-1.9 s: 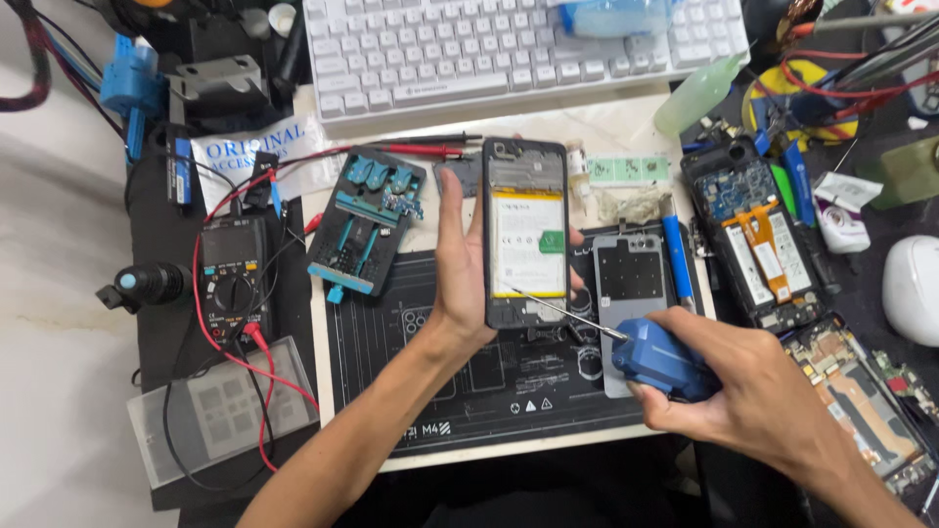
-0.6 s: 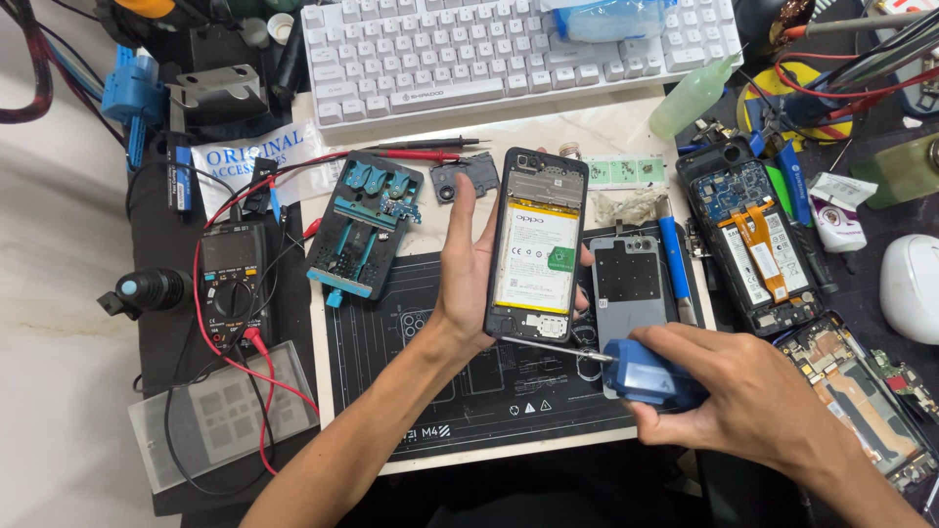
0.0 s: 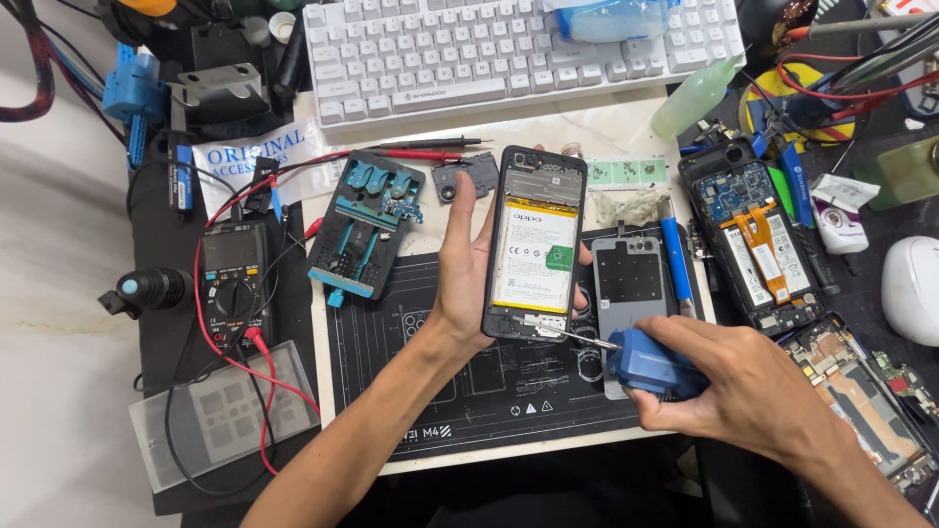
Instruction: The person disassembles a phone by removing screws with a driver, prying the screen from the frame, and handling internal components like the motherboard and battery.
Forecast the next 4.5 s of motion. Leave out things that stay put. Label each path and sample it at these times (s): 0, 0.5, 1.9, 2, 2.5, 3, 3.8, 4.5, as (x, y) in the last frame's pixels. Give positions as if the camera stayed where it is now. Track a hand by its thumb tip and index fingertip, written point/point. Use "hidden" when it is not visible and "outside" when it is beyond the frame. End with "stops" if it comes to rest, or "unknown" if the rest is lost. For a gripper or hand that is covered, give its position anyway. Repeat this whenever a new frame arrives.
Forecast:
Oppo phone with exposed battery: (536, 245) (524, 239) (429, 228) (428, 227) (423, 223) (444, 218) (546, 256) (534, 248)
blue electric driver: (656, 365) (657, 364) (615, 374) (613, 376) (615, 372) (627, 373) (655, 364) (676, 365)
left hand: (458, 182)/(567, 187) (440, 184)/(560, 196) (376, 231)/(435, 181) (373, 230)/(433, 179) (371, 228)/(426, 176) (373, 203)/(458, 164) (489, 177)/(580, 179) (475, 167)/(578, 183)
right hand: (631, 402)/(640, 323) (629, 397)/(639, 320) (589, 402)/(603, 343) (587, 405)/(600, 340) (584, 400)/(605, 341) (607, 407)/(611, 343) (633, 401)/(637, 327) (660, 406)/(661, 328)

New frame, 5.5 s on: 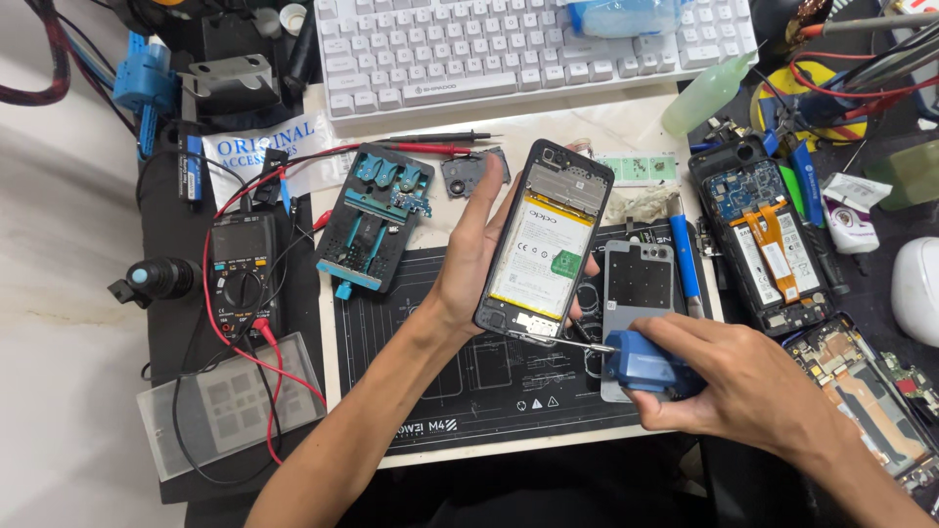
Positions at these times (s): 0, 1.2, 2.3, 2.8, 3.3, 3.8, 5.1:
Oppo phone with exposed battery: (544, 242) (621, 324) (629, 356) (648, 355) (708, 326) (669, 346) (594, 332)
blue electric driver: (654, 364) (691, 370) (687, 376) (718, 365) (779, 350) (760, 343) (724, 292)
left hand: (486, 164)/(585, 164) (629, 337)/(656, 251) (546, 212)/(554, 211) (472, 163)/(474, 175) (552, 261)/(585, 238) (650, 333)/(674, 299) (572, 239)/(650, 303)
right hand: (632, 401)/(633, 327) (705, 354)/(627, 333) (645, 388)/(616, 339) (675, 384)/(656, 334) (732, 365)/(712, 299) (735, 353)/(691, 314) (679, 314)/(695, 271)

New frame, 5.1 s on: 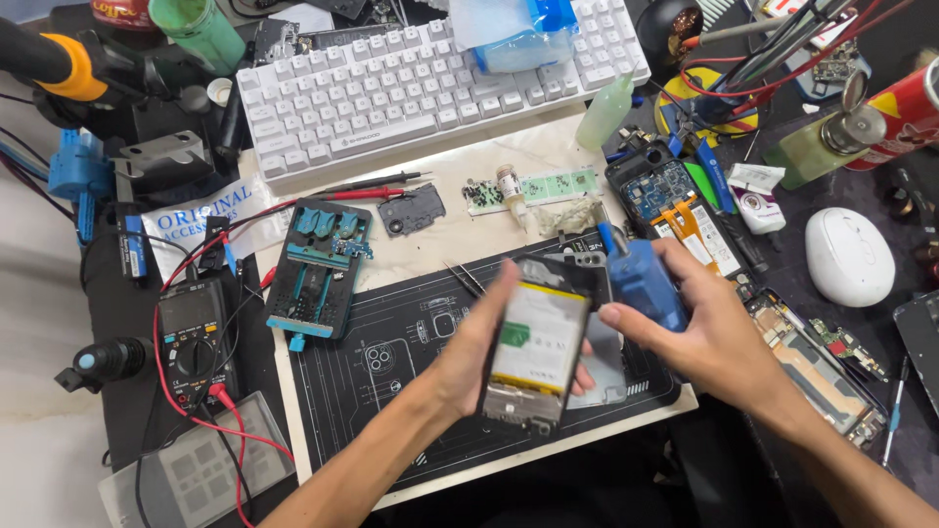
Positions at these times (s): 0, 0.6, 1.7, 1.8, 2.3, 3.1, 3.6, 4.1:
Oppo phone with exposed battery: (537, 346) (506, 333) (481, 311) (474, 305) (456, 296) (457, 297) (473, 311) (483, 319)
blue electric driver: (648, 290) (637, 326) (604, 402) (606, 410) (650, 387) (671, 383) (662, 314) (653, 322)
left hand: (502, 261)/(586, 310) (468, 248)/(536, 230) (437, 235)/(507, 220) (426, 232)/(495, 211) (403, 226)/(475, 201) (407, 222)/(476, 202) (434, 232)/(507, 220) (445, 238)/(526, 237)
right hand: (611, 317)/(621, 275) (599, 346)/(629, 294) (594, 443)/(592, 366) (598, 447)/(590, 377) (639, 436)/(627, 350) (660, 428)/(645, 344) (633, 341)/(663, 282) (616, 343)/(652, 311)

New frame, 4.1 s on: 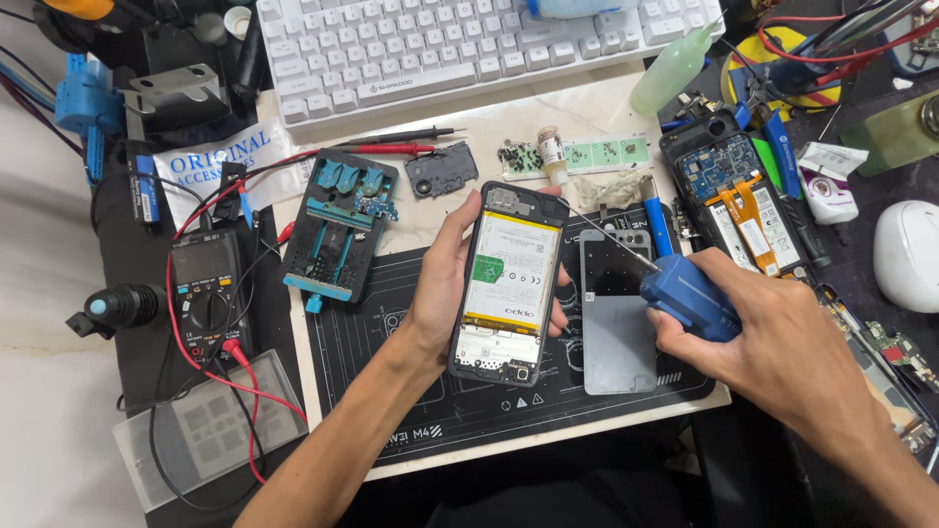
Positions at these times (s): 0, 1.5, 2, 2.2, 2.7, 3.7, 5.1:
Oppo phone with exposed battery: (508, 285) (522, 295) (522, 299) (528, 303) (502, 279) (483, 239) (505, 262)
blue electric driver: (691, 299) (687, 301) (680, 304) (677, 304) (738, 273) (697, 288) (716, 288)
left hand: (472, 195)/(560, 199) (494, 203)/(581, 210) (493, 207)/(578, 210) (504, 209)/(591, 217) (464, 198)/(551, 189) (446, 192)/(490, 179) (539, 244)/(497, 201)
right hand: (647, 319)/(690, 288) (645, 320)/(682, 274) (640, 326)/(676, 282) (639, 325)/(671, 278) (700, 281)/(719, 244) (669, 283)/(731, 214) (549, 348)/(538, 253)

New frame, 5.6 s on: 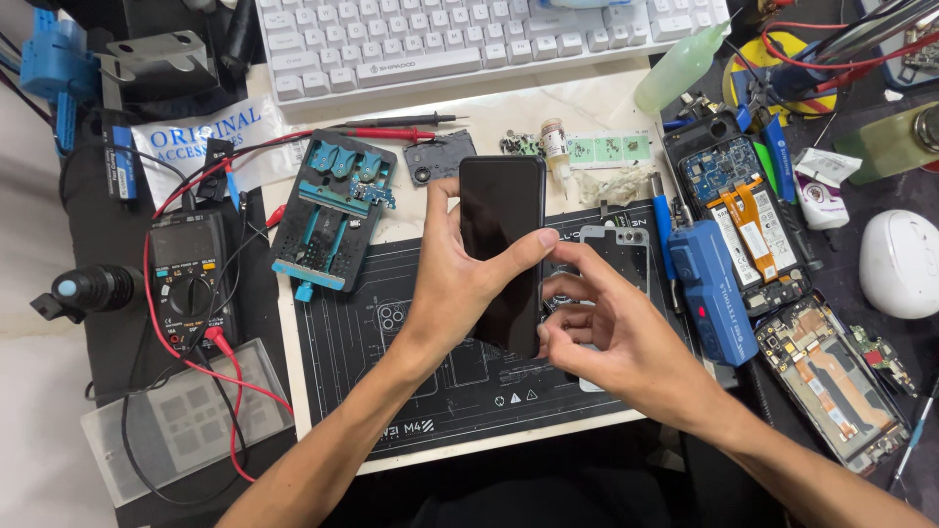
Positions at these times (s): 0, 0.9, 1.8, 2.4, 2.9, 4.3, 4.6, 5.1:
Oppo phone with exposed battery: (502, 255) (533, 270) (532, 262) (532, 256) (568, 305) (527, 212) (520, 229) (522, 230)
left hand: (546, 239)/(492, 188) (537, 224)/(521, 215) (583, 267)/(514, 212) (564, 285)/(513, 209) (572, 348)/(572, 216) (521, 221)/(476, 142) (522, 224)/(488, 148) (534, 233)/(479, 143)
right hand: (546, 344)/(542, 252) (571, 275)/(578, 211) (591, 245)/(581, 205) (598, 254)/(577, 229) (614, 303)/(566, 251) (585, 300)/(594, 258) (567, 335)/(549, 260) (566, 330)/(556, 261)

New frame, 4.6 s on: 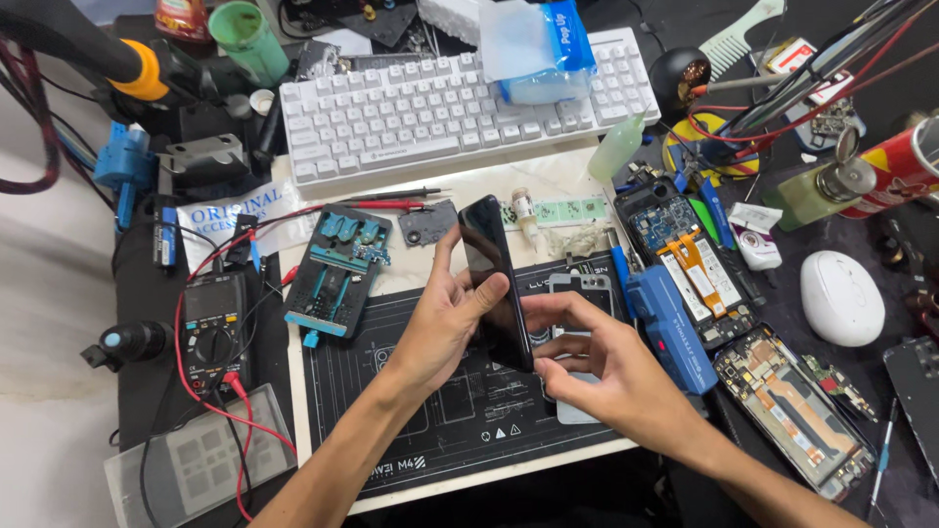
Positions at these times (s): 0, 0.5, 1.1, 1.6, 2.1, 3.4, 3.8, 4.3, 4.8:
Oppo phone with exposed battery: (496, 285) (499, 286) (534, 321) (542, 333) (557, 331) (473, 290) (481, 305) (456, 287) (475, 307)
black phone frame: hidden hidden hidden hidden hidden (482, 289) (501, 290) (617, 223) (624, 283)
left hand: (496, 280)/(468, 221) (509, 288)/(460, 217) (541, 321)/(508, 236) (577, 377)/(523, 239) (546, 395)/(556, 256) (478, 300)/(493, 216) (485, 330)/(507, 219) (464, 280)/(491, 219) (483, 279)/(521, 243)
right hand: (540, 373)/(522, 309) (541, 371)/(529, 310) (571, 314)/(578, 251) (594, 283)/(579, 266) (613, 322)/(584, 300) (538, 376)/(525, 313) (520, 390)/(509, 313) (620, 325)/(619, 251) (659, 347)/(633, 302)

